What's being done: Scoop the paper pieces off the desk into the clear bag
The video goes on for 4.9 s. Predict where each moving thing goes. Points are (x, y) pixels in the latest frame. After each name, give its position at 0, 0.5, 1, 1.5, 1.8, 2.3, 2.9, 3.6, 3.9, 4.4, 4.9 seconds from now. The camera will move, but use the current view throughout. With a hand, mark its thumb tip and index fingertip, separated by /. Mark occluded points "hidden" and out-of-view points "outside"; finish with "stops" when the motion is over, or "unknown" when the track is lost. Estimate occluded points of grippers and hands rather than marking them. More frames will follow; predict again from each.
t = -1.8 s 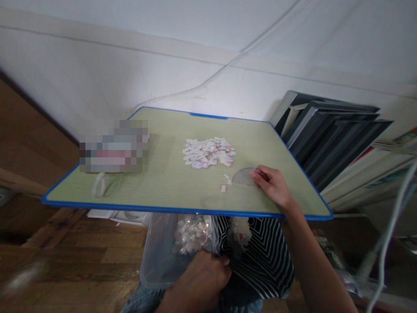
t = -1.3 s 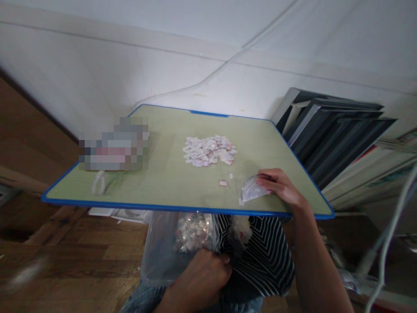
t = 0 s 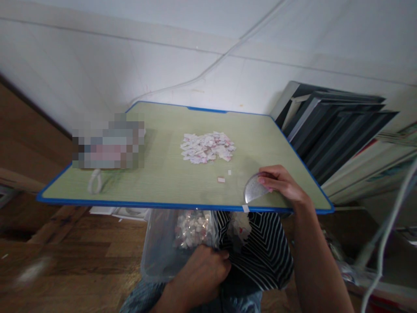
clear plastic protractor: (256, 189) (246, 170) (246, 172) (247, 171) (252, 184) (249, 176) (253, 173) (254, 164) (250, 165) (257, 190) (258, 192)
white paper piece: (229, 172) (229, 172) (230, 173) (231, 176) (237, 194) (235, 182) (235, 182) (236, 166) (235, 168) (245, 204) (247, 208)
right hand: (255, 181)/(269, 188) (251, 165)/(260, 178) (249, 166)/(260, 178) (251, 168)/(262, 178) (252, 176)/(265, 185) (253, 169)/(266, 179) (257, 167)/(268, 179) (258, 161)/(269, 174) (254, 162)/(264, 174) (255, 181)/(270, 189) (256, 184)/(272, 190)

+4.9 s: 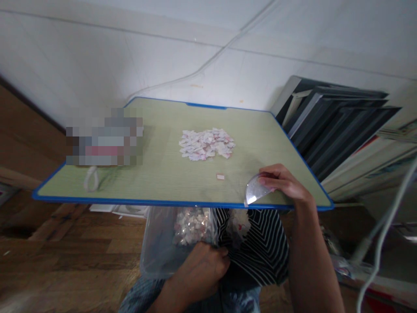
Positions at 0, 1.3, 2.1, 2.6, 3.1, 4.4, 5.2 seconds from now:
clear plastic protractor: (258, 189) (245, 174) (224, 187) (231, 196) (212, 178) (240, 174) (237, 176)
right hand: (256, 181)/(272, 187) (252, 171)/(259, 185) (231, 183)/(243, 196) (239, 190)/(252, 203) (218, 175)/(229, 186) (247, 171)/(256, 184) (245, 173)/(254, 186)

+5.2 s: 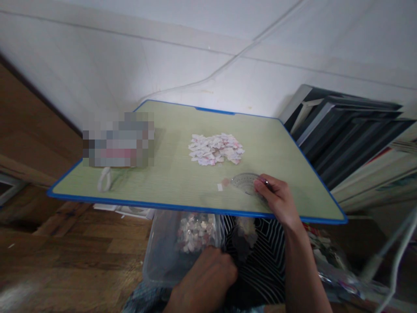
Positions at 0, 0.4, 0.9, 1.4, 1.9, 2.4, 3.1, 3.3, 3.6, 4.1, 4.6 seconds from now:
clear plastic protractor: (246, 183) (237, 187) (277, 207) (284, 210) (254, 184) (204, 187) (201, 196) (202, 199) (202, 195) (235, 162) (229, 168)
pink paper piece: (225, 183) (225, 183) (225, 183) (225, 183) (225, 183) (187, 192) (183, 209) hidden hidden hidden hidden
white paper piece: (220, 187) (220, 188) (259, 209) hidden hidden hidden hidden hidden hidden hidden hidden
right hand: (255, 181)/(264, 195) (246, 185)/(254, 195) (284, 201)/(293, 213) (288, 203)/(295, 214) (261, 183)/(266, 197) (212, 184)/(223, 195) (207, 191)/(222, 200) (208, 194)/(224, 202) (209, 190)/(222, 200) (243, 161)/(250, 172) (237, 167)/(245, 176)

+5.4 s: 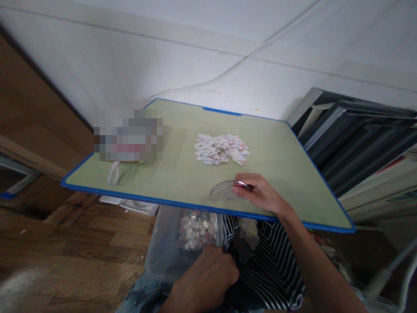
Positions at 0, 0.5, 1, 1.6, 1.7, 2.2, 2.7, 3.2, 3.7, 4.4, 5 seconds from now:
clear plastic protractor: (225, 190) (225, 197) (225, 198) (240, 162) (240, 162) (238, 163) (239, 164) (240, 164) (243, 162) (226, 187) (224, 192)
white paper piece: (213, 197) (213, 208) hidden hidden hidden hidden hidden hidden hidden hidden hidden
pink paper piece: hidden hidden hidden hidden hidden hidden hidden hidden hidden (207, 193) (207, 203)
right hand: (231, 188)/(245, 197) (229, 195)/(244, 203) (229, 197)/(244, 205) (247, 164)/(252, 175) (247, 164)/(252, 175) (246, 165)/(253, 175) (246, 166)/(254, 176) (246, 165)/(253, 175) (247, 164)/(254, 174) (234, 181)/(245, 190) (230, 188)/(240, 197)

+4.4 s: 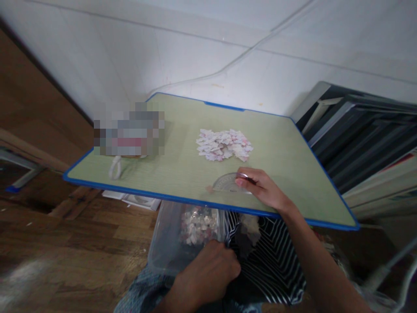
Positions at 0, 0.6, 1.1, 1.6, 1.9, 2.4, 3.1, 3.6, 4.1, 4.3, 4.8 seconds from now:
clear plastic protractor: (229, 183) (226, 188) (226, 193) (228, 186) (238, 158) (230, 162) (232, 168) (290, 200) (289, 191) (272, 170) (264, 157)
pink paper piece: (209, 189) (209, 198) (212, 203) hidden hidden hidden hidden hidden hidden hidden hidden
white paper piece: hidden hidden hidden hidden hidden hidden (217, 178) (275, 215) hidden hidden hidden
right hand: (237, 177)/(247, 186) (233, 184)/(242, 193) (233, 192)/(241, 198) (235, 182)/(244, 192) (244, 157)/(245, 170) (238, 156)/(244, 170) (237, 166)/(245, 177) (294, 193)/(302, 203) (294, 186)/(299, 199) (279, 168)/(280, 182) (270, 156)/(274, 170)

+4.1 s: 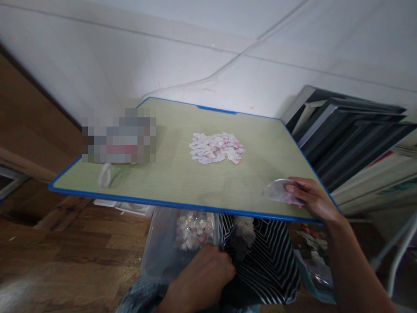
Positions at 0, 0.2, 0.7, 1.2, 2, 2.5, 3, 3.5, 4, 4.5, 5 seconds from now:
clear plastic protractor: (280, 191) (263, 172) (255, 159) (258, 172) (261, 171) (261, 172) (264, 169) (262, 174) (259, 188) (270, 193) (252, 179)
white paper piece: hidden hidden (238, 169) (241, 180) (243, 175) (243, 177) (245, 170) (243, 188) (244, 199) hidden hidden
right hand: (284, 186)/(290, 198) (269, 169)/(272, 183) (261, 158)/(266, 171) (258, 167)/(269, 178) (265, 166)/(273, 181) (264, 170)/(272, 184) (267, 167)/(276, 181) (267, 172)/(274, 186) (262, 184)/(273, 193) (269, 185)/(280, 196) (255, 176)/(263, 188)

